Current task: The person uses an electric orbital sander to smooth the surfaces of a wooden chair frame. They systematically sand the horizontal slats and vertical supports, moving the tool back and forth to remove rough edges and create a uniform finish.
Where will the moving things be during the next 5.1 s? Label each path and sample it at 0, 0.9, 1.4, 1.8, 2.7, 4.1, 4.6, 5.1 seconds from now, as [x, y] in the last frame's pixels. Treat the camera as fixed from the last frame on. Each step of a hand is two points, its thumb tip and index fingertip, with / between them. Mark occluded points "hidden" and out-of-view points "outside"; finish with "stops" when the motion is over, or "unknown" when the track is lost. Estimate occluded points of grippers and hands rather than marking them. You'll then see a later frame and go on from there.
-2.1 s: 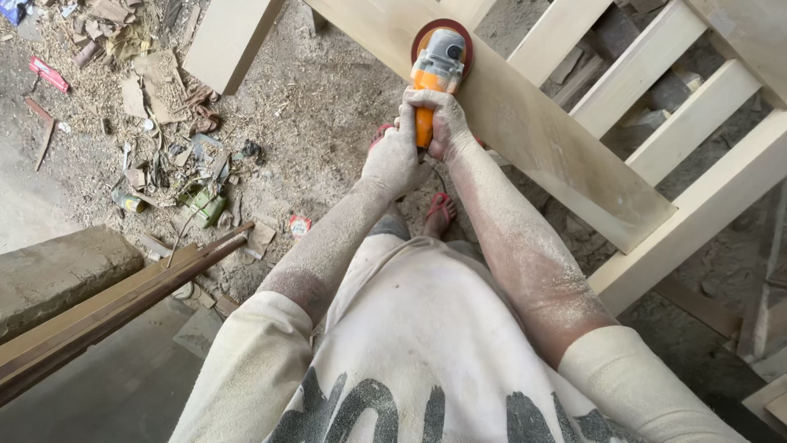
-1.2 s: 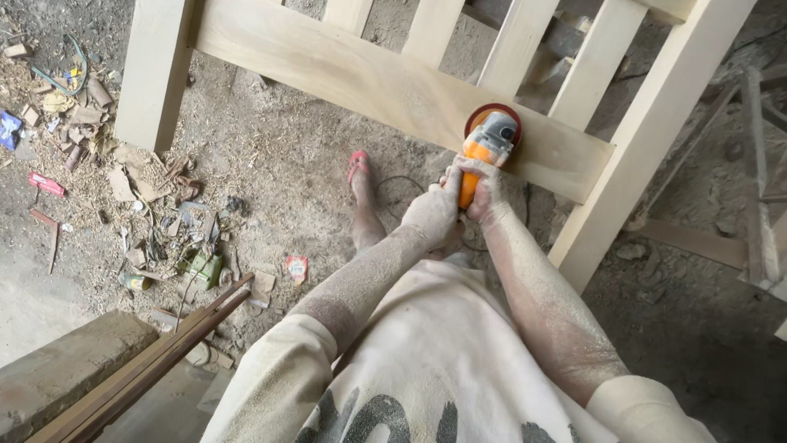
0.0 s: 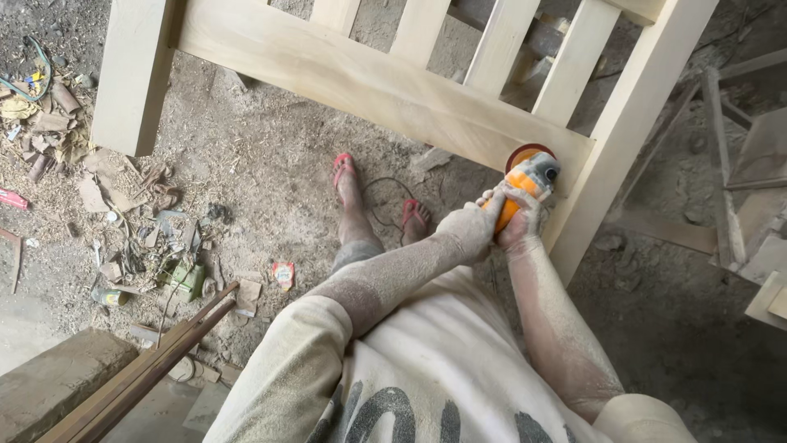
orange electric disc sander: [519, 188] [369, 109] [549, 164] [456, 139] [556, 175] [516, 170] [502, 181] [528, 176]
left hand: [483, 246]/[494, 186] [375, 187]/[343, 125] [508, 229]/[524, 161] [439, 208]/[430, 142] [512, 224]/[536, 163] [463, 256]/[477, 195] [372, 24]/outside [370, 25]/outside
right hand: [505, 190]/[500, 185] [354, 121]/[353, 120] [534, 170]/[527, 166] [442, 146]/[438, 139] [543, 174]/[533, 168] [497, 174]/[502, 161] [487, 169]/[504, 164] [518, 167]/[536, 161]

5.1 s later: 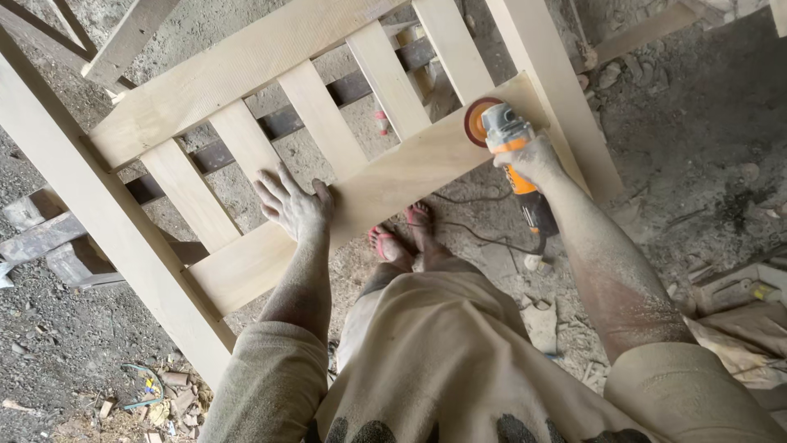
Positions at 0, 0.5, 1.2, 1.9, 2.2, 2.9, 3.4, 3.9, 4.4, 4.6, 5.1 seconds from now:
orange electric disc sander: [515, 156] [516, 141] [543, 146] [545, 166] [537, 125] [529, 152] [524, 133] [387, 222] [268, 290] [292, 289] [250, 287]
left hand: [317, 183]/[276, 166] [316, 179]/[274, 159] [316, 184]/[276, 164] [317, 184]/[277, 164] [316, 185]/[276, 164] [316, 186]/[276, 164] [311, 180]/[273, 165] [157, 251]/[114, 241] [126, 264]/[114, 254] [119, 266]/[106, 255] [118, 263]/[109, 250]
right hand: [502, 159]/[509, 139] [501, 145]/[509, 128] [519, 156]/[534, 141] [528, 175]/[545, 160] [522, 135]/[534, 119] [518, 160]/[533, 140] [506, 141]/[511, 130] [370, 232]/[382, 212] [258, 310]/[271, 281] [278, 309]/[293, 281] [234, 296]/[245, 279]

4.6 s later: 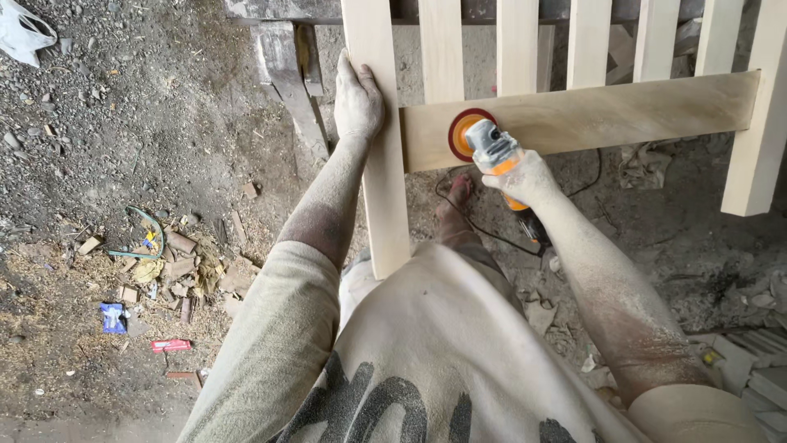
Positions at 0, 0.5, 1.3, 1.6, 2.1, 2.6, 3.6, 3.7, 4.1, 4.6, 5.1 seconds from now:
orange electric disc sander: [503, 170] [478, 147] [509, 156] [458, 155] [506, 160] [464, 157] [610, 160] [631, 157] [712, 144] [673, 150] [601, 180]
left hand: [362, 65]/[339, 49] [358, 61]/[341, 46] [375, 204]/[354, 180] [379, 206]/[356, 172] [379, 201]/[354, 170] [379, 195]/[355, 166] [463, 166]/[439, 126] [479, 159]/[448, 121] [505, 140]/[463, 103] [512, 129]/[475, 90] [491, 140]/[467, 104]
right hand: [482, 183]/[498, 164] [458, 150]/[471, 139] [486, 150]/[496, 136] [437, 158]/[449, 152] [484, 161]/[498, 152] [442, 158]/[452, 147] [588, 160]/[598, 155] [610, 157]/[620, 150] [694, 140]/[707, 125] [653, 147]/[665, 135] [583, 177]/[591, 173]

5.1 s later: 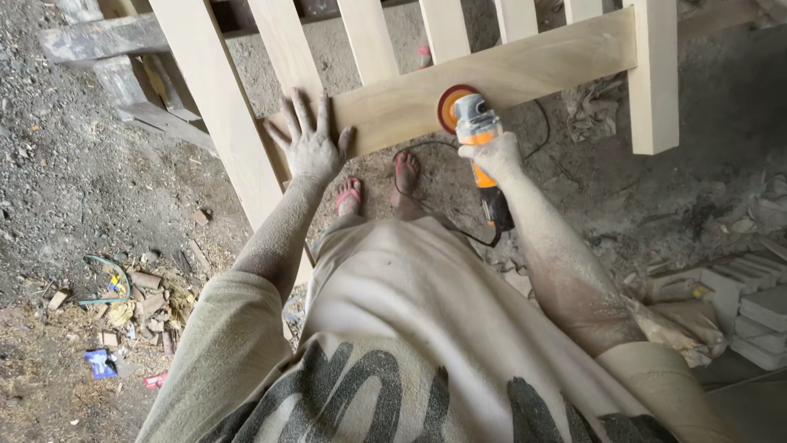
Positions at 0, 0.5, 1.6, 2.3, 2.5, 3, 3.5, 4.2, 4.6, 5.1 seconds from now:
orange electric disc sander: [482, 149] [600, 99] [589, 104] [463, 119] [527, 96] [543, 72] [414, 146] [346, 168] [455, 146] [602, 77]
left hand: [351, 133]/[322, 100] [353, 122]/[317, 90] [352, 122]/[316, 89] [348, 122]/[315, 89] [349, 122]/[314, 88] [344, 122]/[311, 88] [280, 129]/[250, 102] [234, 158]/[210, 133] [274, 151]/[235, 121] [270, 150]/[231, 119]
right hand: [462, 150]/[474, 143] [583, 96]/[600, 81] [571, 104]/[587, 89] [447, 124]/[460, 111] [505, 101]/[517, 92] [522, 73]/[534, 65] [397, 158]/[406, 139] [334, 182]/[348, 165] [438, 152]/[449, 138] [584, 81]/[593, 67]

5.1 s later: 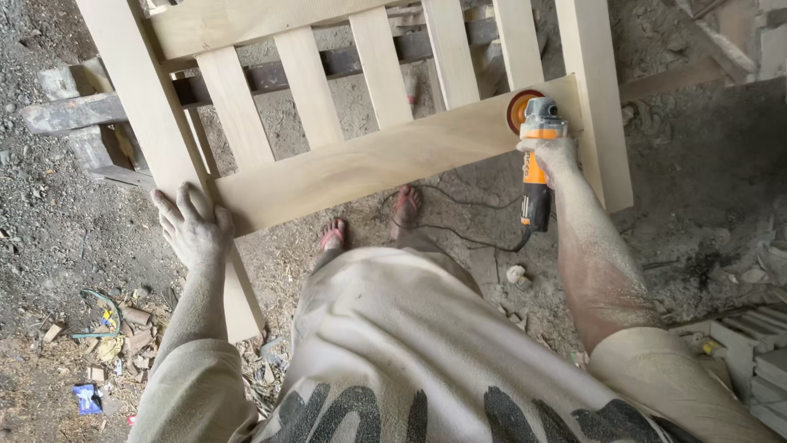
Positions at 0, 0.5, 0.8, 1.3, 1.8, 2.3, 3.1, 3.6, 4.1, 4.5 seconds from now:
orange electric disc sander: [539, 146] [544, 132] [540, 124] [570, 143] [581, 134] [549, 166] [504, 138] [313, 184] [245, 220] [321, 220]
left hand: [217, 213]/[180, 186] [221, 208]/[186, 184] [221, 208]/[182, 183] [223, 208]/[182, 183] [224, 208]/[182, 182] [222, 206]/[178, 180] [216, 207]/[176, 187] [193, 227]/[162, 208] [235, 278]/[209, 236] [281, 303]/[274, 255]
right hand: [521, 150]/[531, 136] [524, 134]/[537, 124] [519, 127]/[529, 114] [552, 146]/[561, 140] [563, 141]/[569, 133] [533, 176]/[545, 167] [484, 147]/[489, 136] [296, 197]/[310, 185] [251, 212]/[267, 211] [304, 231]/[323, 211]

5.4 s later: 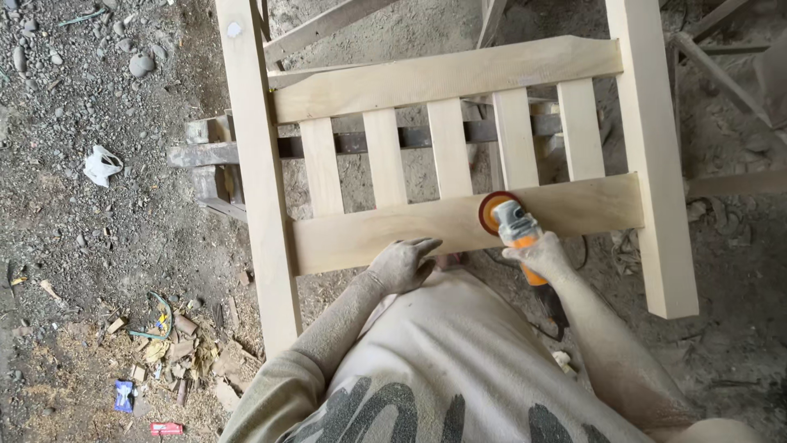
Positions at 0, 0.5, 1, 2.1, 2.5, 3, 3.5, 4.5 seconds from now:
orange electric disc sander: [524, 245] [408, 96] [404, 97] [397, 97] [340, 104] [329, 106] [424, 93] [545, 74]
left hand: [429, 264]/[438, 236] [272, 158]/[253, 135] [265, 162]/[239, 139] [265, 163]/[237, 141] [263, 162]/[236, 140] [264, 162]/[237, 141] [280, 174]/[246, 160] [282, 174]/[249, 163]
right hand: [507, 254]/[523, 242] [395, 114]/[405, 103] [389, 111]/[400, 99] [386, 117]/[396, 107] [332, 118]/[340, 109] [320, 118]/[333, 106] [412, 106]/[423, 97] [529, 87]/[536, 77]

